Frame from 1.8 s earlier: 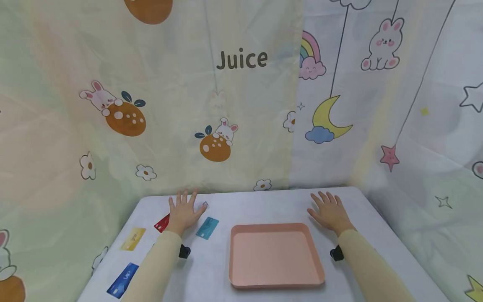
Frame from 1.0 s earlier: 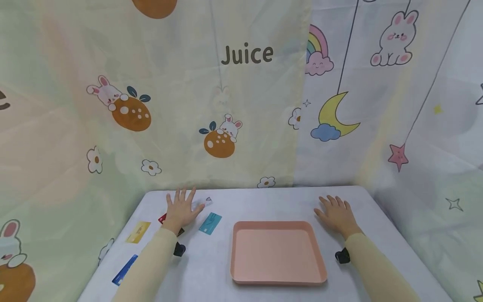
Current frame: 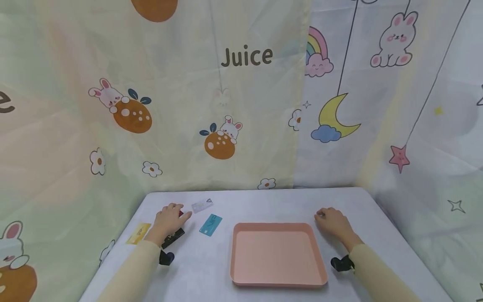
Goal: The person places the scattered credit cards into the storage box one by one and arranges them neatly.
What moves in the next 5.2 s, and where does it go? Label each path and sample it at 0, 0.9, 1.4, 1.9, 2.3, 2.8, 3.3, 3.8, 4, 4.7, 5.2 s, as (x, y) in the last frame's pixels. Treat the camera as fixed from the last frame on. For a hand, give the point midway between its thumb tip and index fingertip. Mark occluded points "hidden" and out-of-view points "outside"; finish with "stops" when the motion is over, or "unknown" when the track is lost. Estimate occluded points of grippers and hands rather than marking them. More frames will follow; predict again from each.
black VIP card: (174, 237) (174, 237) (174, 237) (173, 234) (174, 234) (174, 234) (171, 234) (173, 231) (175, 230) (185, 226) (195, 226)
left hand: (187, 211) (172, 227) (173, 234) (172, 236) (172, 237) (171, 236) (165, 233) (164, 232) (166, 231) (174, 227) (184, 226)
right hand: (320, 217) (315, 225) (312, 229) stops

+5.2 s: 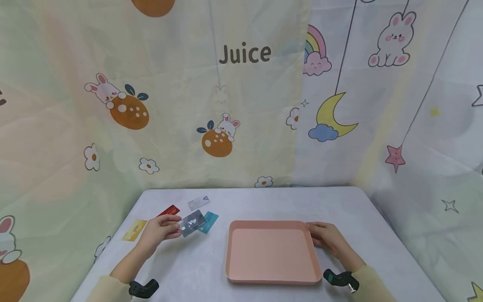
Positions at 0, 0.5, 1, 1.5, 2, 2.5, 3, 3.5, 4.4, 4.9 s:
black VIP card: (192, 223) (199, 225) (207, 230) (216, 234) (225, 240) (231, 243) (237, 242) (249, 246) (264, 252) (273, 260)
left hand: (180, 224) (187, 226) (195, 229) (204, 231) (214, 235) (220, 237) (224, 235) (236, 239) (252, 246) (263, 252)

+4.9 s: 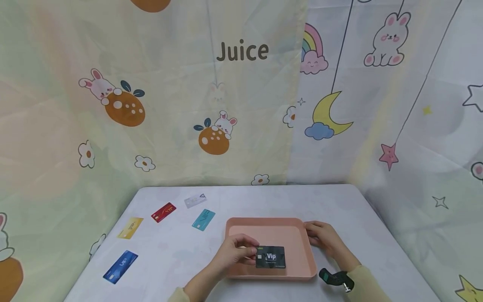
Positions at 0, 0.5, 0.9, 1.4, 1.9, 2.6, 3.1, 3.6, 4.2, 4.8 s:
black VIP card: (270, 257) (280, 262) (286, 264) (293, 266) stops
left hand: (260, 249) (268, 254) (275, 257) (283, 259) (283, 260) (284, 261) (285, 259) (283, 257) (253, 239) (181, 238)

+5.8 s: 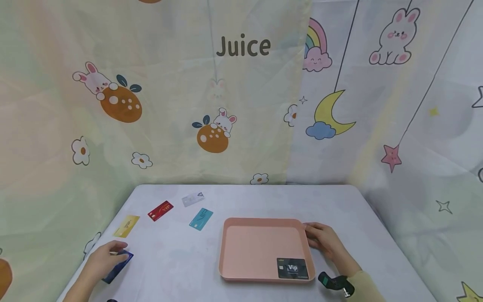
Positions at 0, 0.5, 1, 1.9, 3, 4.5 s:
dark blue VIP card: (118, 267) (119, 265) (122, 261) (129, 254) (152, 236) (199, 223)
left hand: (127, 254) (118, 265) unknown

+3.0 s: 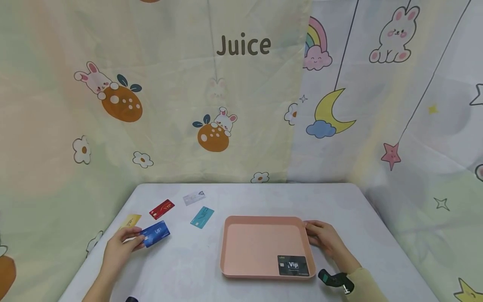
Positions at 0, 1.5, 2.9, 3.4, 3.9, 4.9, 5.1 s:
dark blue VIP card: (154, 234) (201, 222) (246, 230) (261, 233) (268, 238) (283, 242) (285, 243)
left hand: (142, 235) (186, 221) (234, 227) (250, 229) (259, 234) (272, 237) (274, 238)

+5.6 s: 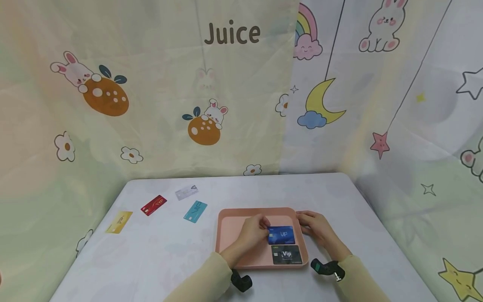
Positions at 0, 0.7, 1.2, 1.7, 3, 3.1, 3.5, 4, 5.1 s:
left hand: (270, 230) (270, 230) (267, 228) (252, 221) (200, 213) (198, 214) (194, 214) (192, 220) (186, 217)

